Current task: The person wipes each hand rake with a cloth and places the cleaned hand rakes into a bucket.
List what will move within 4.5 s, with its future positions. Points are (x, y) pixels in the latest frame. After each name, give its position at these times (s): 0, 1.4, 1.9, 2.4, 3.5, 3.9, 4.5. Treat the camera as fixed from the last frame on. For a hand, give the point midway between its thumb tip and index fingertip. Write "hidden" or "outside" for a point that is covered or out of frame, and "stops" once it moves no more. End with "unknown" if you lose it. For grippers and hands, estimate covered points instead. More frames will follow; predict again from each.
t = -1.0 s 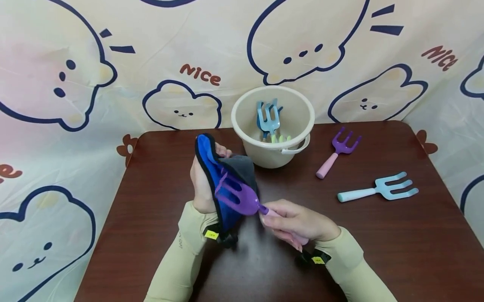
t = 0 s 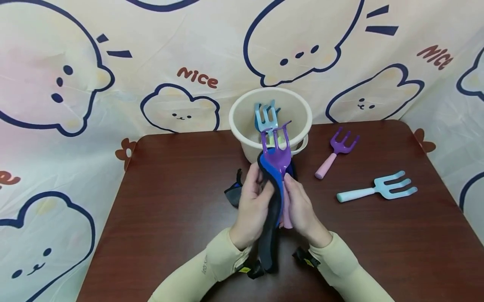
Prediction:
blue and gray cloth: (271, 206) (278, 229) (279, 229) (269, 230) (252, 228) stops
purple hand rake with pink handle: (281, 175) (305, 190) (312, 187) hidden (279, 115) (267, 125) (264, 130)
left hand: (269, 168) (297, 193) (295, 200) (287, 203) (261, 205) (262, 206) (265, 209)
right hand: (274, 183) (313, 171) (331, 159) unknown

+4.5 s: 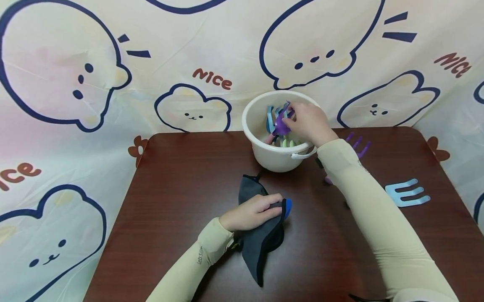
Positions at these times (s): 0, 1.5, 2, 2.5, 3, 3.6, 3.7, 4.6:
blue and gray cloth: (262, 232) (262, 230) (264, 229) (265, 229) (274, 200) (282, 224) (283, 224) (278, 220)
purple hand rake with pink handle: (348, 156) (342, 159) (336, 163) (334, 152) (347, 165) (317, 182) (316, 181) (299, 189)
left hand: (276, 211) (278, 206) (277, 204) (273, 200) (258, 169) (289, 194) (287, 194) (289, 182)
right hand: (281, 116) (356, 146) (350, 146) (358, 132) (384, 136) (339, 146) (334, 146) (309, 165)

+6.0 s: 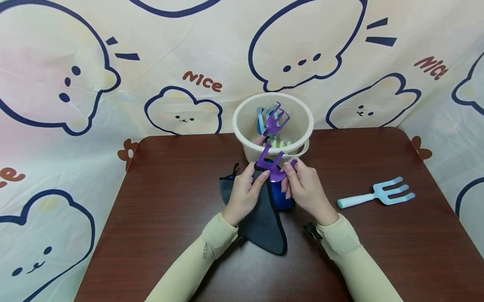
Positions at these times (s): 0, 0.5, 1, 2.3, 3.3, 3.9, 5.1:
blue and gray cloth: (262, 212) (260, 209) (255, 211) (257, 208) (264, 204) (262, 187) (253, 170)
purple hand rake with pink handle: (273, 180) (273, 183) (272, 192) (277, 202) (286, 195) (280, 165) (288, 154)
left hand: (262, 170) (260, 167) (255, 173) (254, 167) (262, 170) (245, 156) (232, 156)
right hand: (278, 170) (277, 173) (280, 173) (280, 182) (284, 173) (281, 174) (286, 163)

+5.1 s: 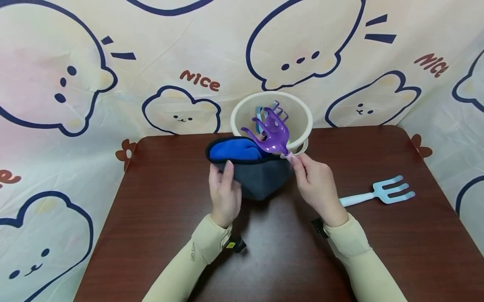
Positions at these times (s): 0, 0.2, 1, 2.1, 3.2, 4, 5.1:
blue and gray cloth: (251, 170) (266, 183) (258, 187) (245, 168) (217, 165) (256, 179) (236, 185)
purple hand rake with pink handle: (287, 154) (271, 159) (265, 172) (265, 177) (269, 168) (270, 166) (253, 187)
left hand: (229, 156) (256, 167) (234, 154) (245, 158) (177, 142) (246, 167) (229, 142)
right hand: (284, 163) (275, 173) (269, 183) (268, 186) (272, 177) (268, 180) (254, 204)

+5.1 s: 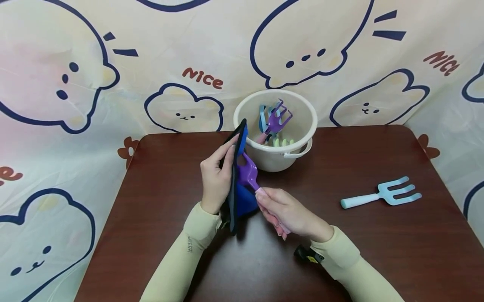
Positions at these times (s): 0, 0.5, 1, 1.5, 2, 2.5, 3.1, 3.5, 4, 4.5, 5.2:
blue and gray cloth: (238, 185) (234, 185) (241, 182) (227, 178) (254, 180) (266, 188) (281, 204) (277, 207) stops
purple hand rake with pink handle: (256, 187) (254, 190) (257, 189) (261, 185) (282, 164) (275, 168) (325, 140) (324, 128) (293, 105) (280, 133) (272, 138)
left hand: (231, 141) (217, 144) (224, 151) (201, 147) (232, 160) (259, 165) (271, 190) (259, 191) stops
right hand: (256, 204) (255, 207) (257, 204) (263, 199) (275, 179) (271, 186) (312, 155) (312, 136) (287, 108) (275, 127) (267, 132)

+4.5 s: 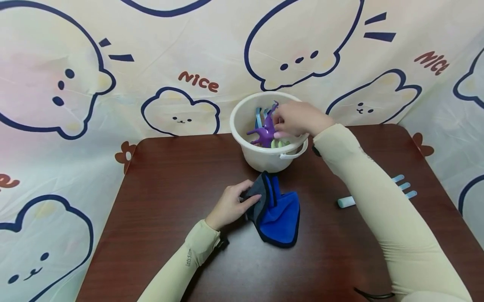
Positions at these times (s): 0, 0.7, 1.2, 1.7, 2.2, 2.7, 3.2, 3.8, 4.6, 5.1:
blue and gray cloth: (274, 210) (274, 210) (273, 212) (272, 210) (272, 210) (273, 211) (268, 201) (267, 189) (258, 196) (240, 188)
light blue hand rake: (352, 200) (352, 200) (352, 200) (352, 200) (370, 191) (380, 158) (376, 154) (277, 153) (265, 170) (260, 175)
left hand: (255, 195) (256, 195) (255, 196) (254, 194) (254, 194) (253, 194) (249, 184) (251, 155) (239, 155) (217, 152)
right hand: (271, 129) (263, 134) (288, 125) (342, 179) (349, 189) (385, 152) (402, 148) (280, 167) (261, 186) (261, 189)

